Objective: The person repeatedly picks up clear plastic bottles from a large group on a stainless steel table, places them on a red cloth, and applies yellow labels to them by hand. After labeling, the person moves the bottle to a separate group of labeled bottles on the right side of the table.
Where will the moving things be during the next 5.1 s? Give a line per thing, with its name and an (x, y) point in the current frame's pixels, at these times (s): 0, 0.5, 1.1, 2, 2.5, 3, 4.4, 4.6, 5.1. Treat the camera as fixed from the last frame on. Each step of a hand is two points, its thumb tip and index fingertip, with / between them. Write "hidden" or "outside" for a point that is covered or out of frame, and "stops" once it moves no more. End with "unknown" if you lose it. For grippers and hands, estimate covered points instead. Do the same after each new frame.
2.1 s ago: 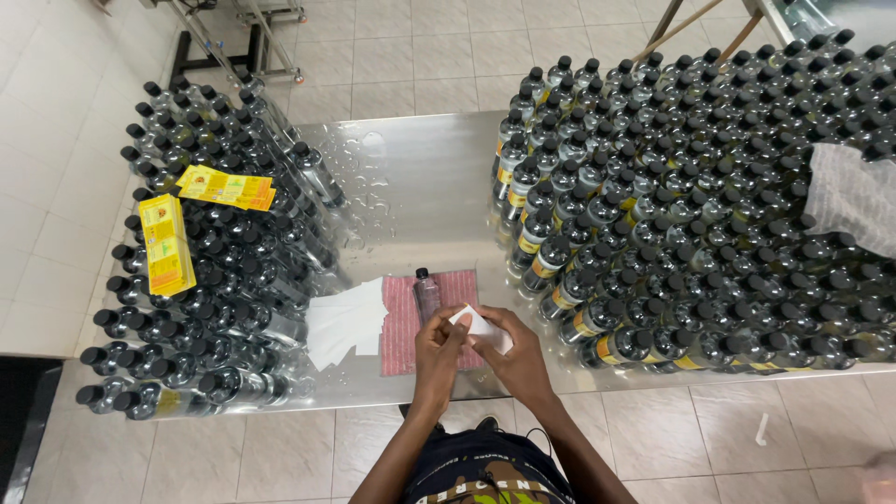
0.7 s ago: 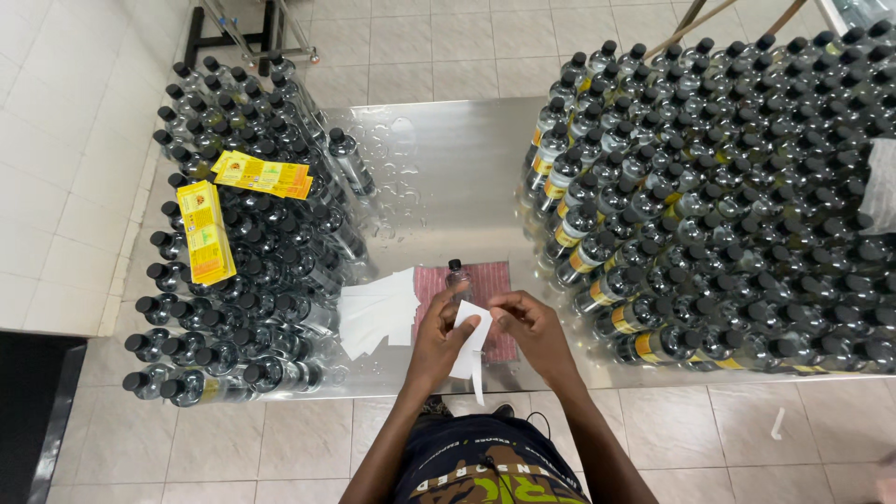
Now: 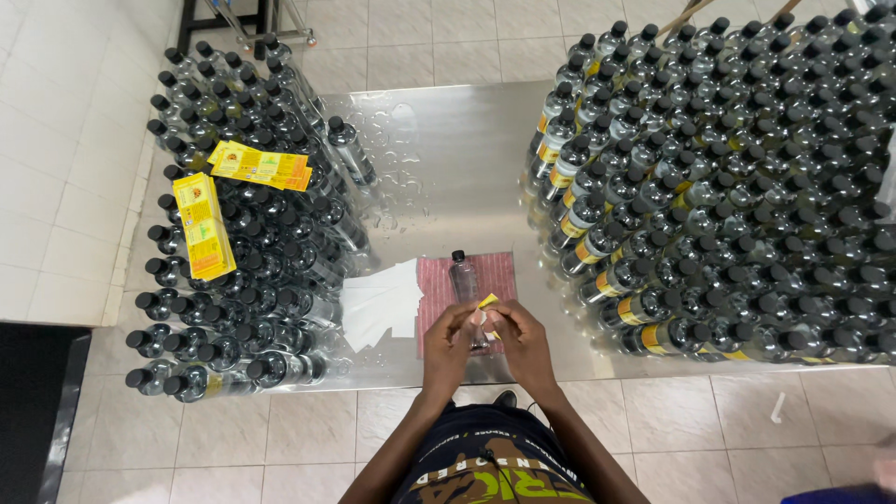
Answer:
yellow label: (486, 311) (480, 303) (530, 277) (464, 293) (467, 313) (468, 308) stops
white label backing paper: hidden (439, 298) (386, 308) (378, 302) stops
left hand: (478, 318)/(480, 303) (417, 302)/(430, 297) (356, 315)/(357, 309) (451, 295)/(449, 289) (455, 308)/(451, 312) (455, 309)/(447, 313) (458, 306)/(450, 314) stops
right hand: (491, 310)/(483, 309) (505, 304)/(495, 303) (558, 281)/(549, 279) (506, 306)/(494, 323) (483, 308)/(488, 314) (477, 300)/(484, 302) (480, 300)/(487, 303) (480, 301)/(486, 303) (460, 333)/(517, 307)

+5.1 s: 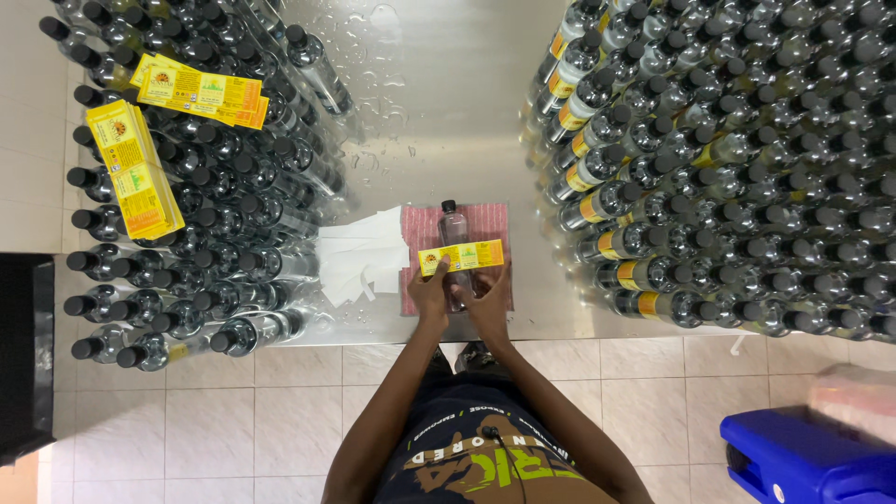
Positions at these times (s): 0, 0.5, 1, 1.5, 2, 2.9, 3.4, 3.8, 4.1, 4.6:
clear plastic bottle with black cap: (456, 255) (445, 293) (486, 312) (485, 280) (494, 297) (482, 283) (558, 311) (619, 338) (615, 314) (577, 231)
yellow label: (461, 256) (450, 295) (509, 335) (511, 291) (508, 310) (491, 299) (552, 333) (579, 323) (598, 315) (566, 241)
left hand: (449, 259)/(442, 264) (388, 238)/(410, 202) (477, 244)/(480, 246) (461, 225)/(469, 235) (459, 226)/(464, 235) (444, 224)/(459, 226) (530, 252)/(580, 262) (595, 330)/(605, 305) (504, 311)/(514, 306) (468, 298)/(475, 290)
right hand: (448, 287)/(509, 258) (474, 321)/(483, 269) (502, 260)/(498, 212) (478, 295)/(522, 226) (499, 342)/(507, 277) (474, 333)/(512, 284) (519, 339)/(544, 310) (568, 332)/(599, 323) (575, 312)/(612, 304) (542, 246)/(574, 246)

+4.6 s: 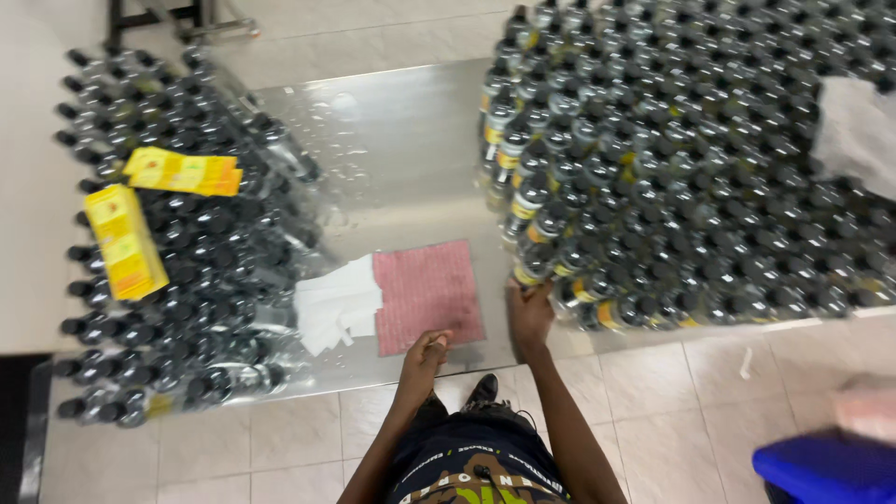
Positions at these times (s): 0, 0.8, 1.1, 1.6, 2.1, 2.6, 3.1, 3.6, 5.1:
clear plastic bottle with black cap: (286, 147) (286, 147) (286, 147) (286, 147) (286, 147) (309, 157) (426, 280) (423, 303) (421, 296)
yellow label: hidden (190, 176) (206, 179) (212, 163) (276, 275) (317, 312) (332, 305) (375, 334) (436, 305)
left hand: (442, 339)/(450, 332) (357, 339)/(366, 328) (348, 344)/(363, 342) (334, 306)/(352, 305) (292, 285)/(303, 281) (328, 311)/(324, 301) (344, 305)/(357, 279) (368, 307)/(396, 292) (428, 311)/(428, 302)
right hand: (510, 283)/(541, 280) (273, 187)/(272, 178) (253, 164)/(254, 168) (249, 158)/(252, 160) (330, 260)/(331, 265) (301, 172)/(314, 145) (416, 272)/(432, 266) (426, 277)/(422, 279) (441, 322)/(438, 297)

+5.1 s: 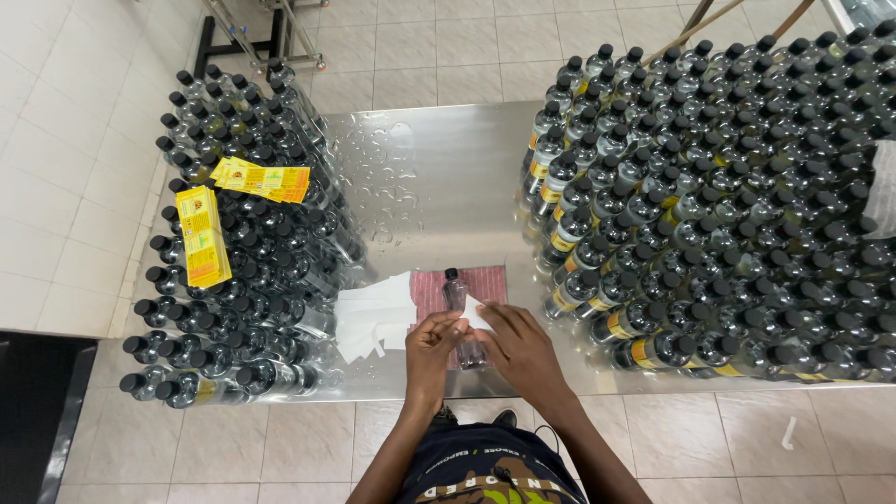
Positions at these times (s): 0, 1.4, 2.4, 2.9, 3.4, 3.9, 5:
yellow label: (475, 315) (460, 310) (447, 337) (423, 335) (446, 329) (473, 332) (456, 338)
left hand: (464, 322)/(464, 315) (423, 324)/(417, 308) (434, 317)/(441, 310) (411, 304)/(403, 286) (424, 326)/(412, 309) (457, 341)/(465, 318) (432, 317)/(447, 325)
right hand: (476, 333)/(476, 309) (483, 311)/(490, 298) (449, 313)/(447, 306) (467, 356)/(462, 356) (470, 321)/(466, 324) (473, 336)/(468, 325) (448, 328)/(447, 323)

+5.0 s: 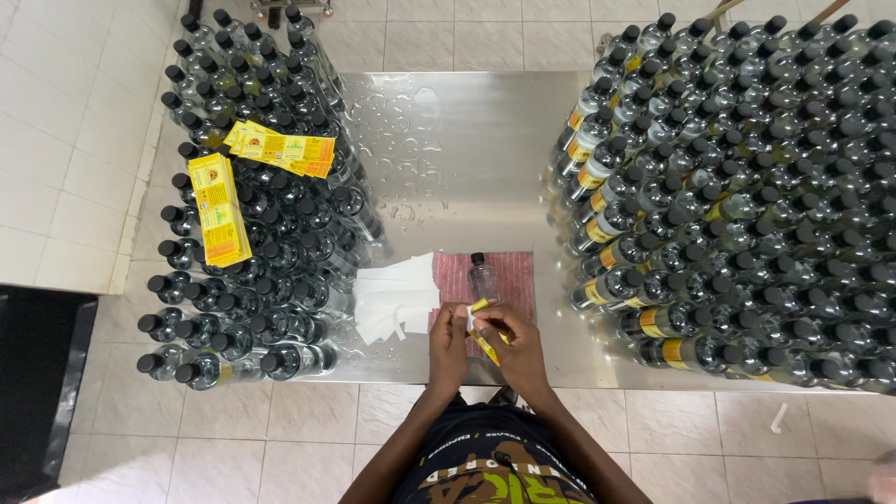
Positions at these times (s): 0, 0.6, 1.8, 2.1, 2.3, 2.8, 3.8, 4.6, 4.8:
yellow label: (483, 330) (514, 276) (472, 306) (476, 326) (479, 328) (485, 303) stops
left hand: (458, 307)/(472, 315) (354, 310)/(369, 304) (475, 309)/(470, 302) (464, 327)/(461, 323) (467, 323)/(463, 324) (475, 299)/(469, 310) stops
right hand: (477, 322)/(475, 316) (546, 280)/(545, 277) (504, 331)/(507, 324) (497, 334)/(497, 338) (495, 327)/(501, 322) (497, 301)/(501, 300) stops

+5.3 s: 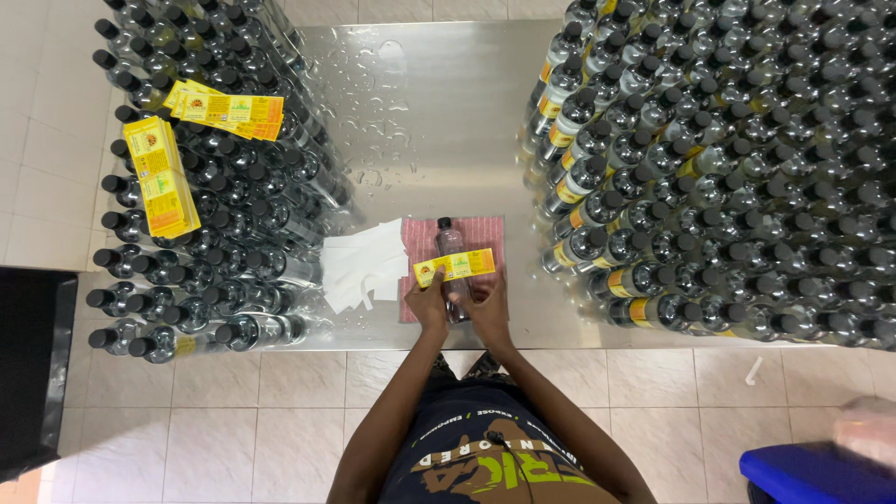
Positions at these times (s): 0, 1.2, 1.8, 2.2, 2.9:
clear plastic bottle with black cap: (452, 269) (480, 348) (470, 326) (465, 313) (492, 333)
yellow label: (455, 266) (493, 336) (474, 318) (480, 297) (481, 306)
left hand: (444, 268)/(441, 275) (464, 247)/(468, 220) (464, 246)/(461, 224) (445, 239)/(439, 212) (429, 228)/(454, 218)
right hand: (448, 291)/(501, 263) (486, 267)/(500, 207) (459, 296)/(498, 228) (456, 309)/(503, 250) (511, 328)/(483, 327)

